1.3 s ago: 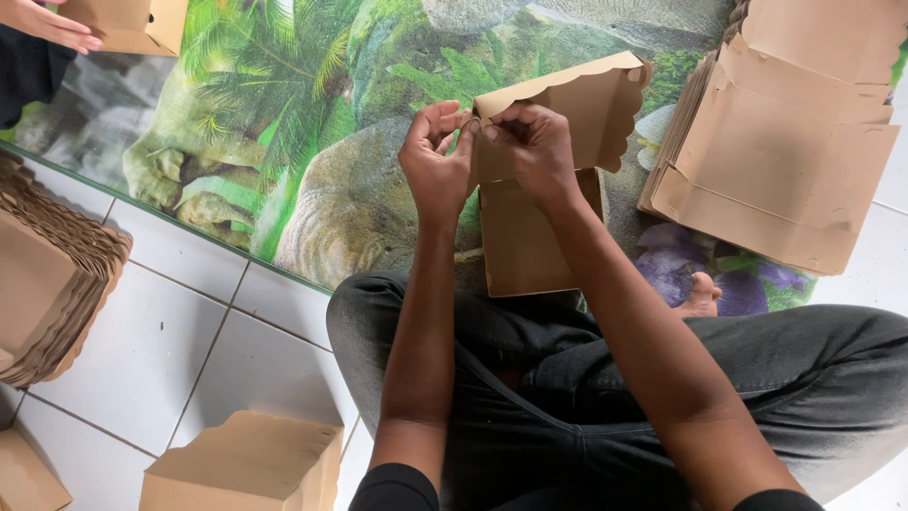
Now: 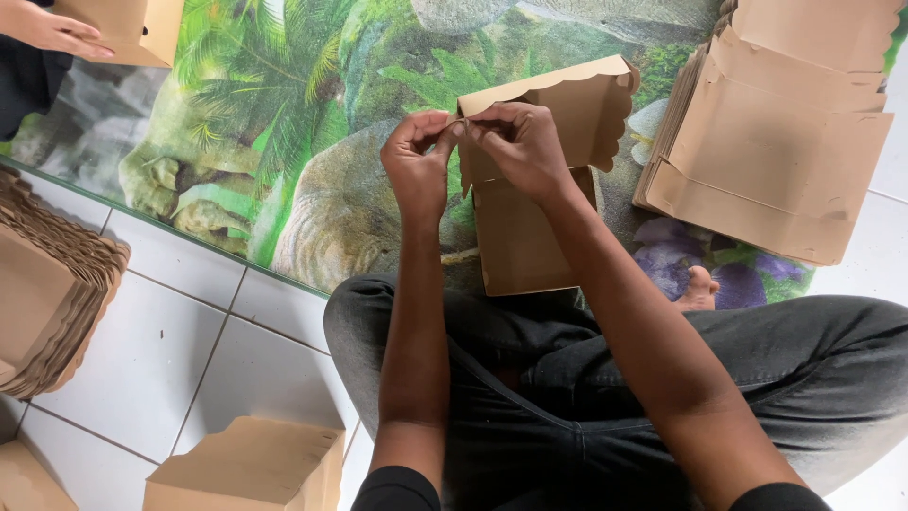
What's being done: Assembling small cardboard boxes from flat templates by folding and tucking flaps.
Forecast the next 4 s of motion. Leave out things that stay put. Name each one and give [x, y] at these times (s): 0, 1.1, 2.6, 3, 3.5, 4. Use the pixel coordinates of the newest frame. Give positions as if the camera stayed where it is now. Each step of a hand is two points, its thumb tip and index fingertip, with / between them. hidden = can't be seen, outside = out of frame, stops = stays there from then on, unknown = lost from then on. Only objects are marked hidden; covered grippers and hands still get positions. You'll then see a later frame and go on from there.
small brown cardboard clamshell box: [539, 173] [546, 170] [559, 184] [550, 225] [546, 228] [551, 218]
left hand: [466, 126]/[448, 113] [474, 123]/[452, 91] [480, 128]/[484, 112] [485, 215]/[481, 169] [473, 238]/[477, 260] [502, 240]/[487, 254]
right hand: [464, 131]/[463, 118] [484, 116]/[474, 124] [657, 108]/[658, 117] [629, 189]/[641, 159] [630, 285]/[638, 227] [604, 253]/[620, 242]

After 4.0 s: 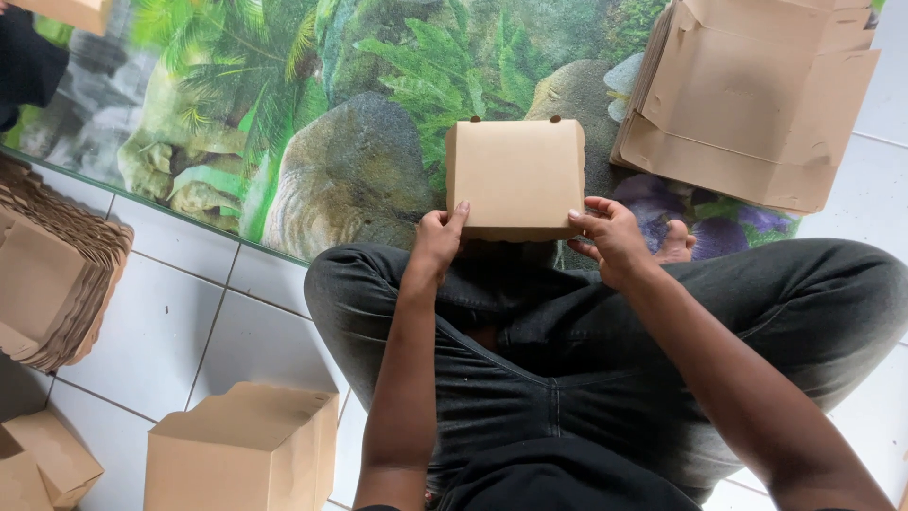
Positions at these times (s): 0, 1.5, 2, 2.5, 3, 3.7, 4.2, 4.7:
left hand: [468, 202]/[458, 219] [476, 207]/[456, 207] [489, 152]/[475, 125] [501, 139]/[484, 114] [479, 118]/[475, 120] [475, 122]/[473, 129] [461, 115]/[451, 110] [456, 160]/[453, 151]
right hand: [568, 210]/[588, 200] [564, 205]/[583, 191] [541, 152]/[554, 115] [523, 140]/[537, 105] [539, 113]/[544, 102] [545, 113]/[542, 116] [578, 94]/[576, 93] [555, 149]/[565, 116]

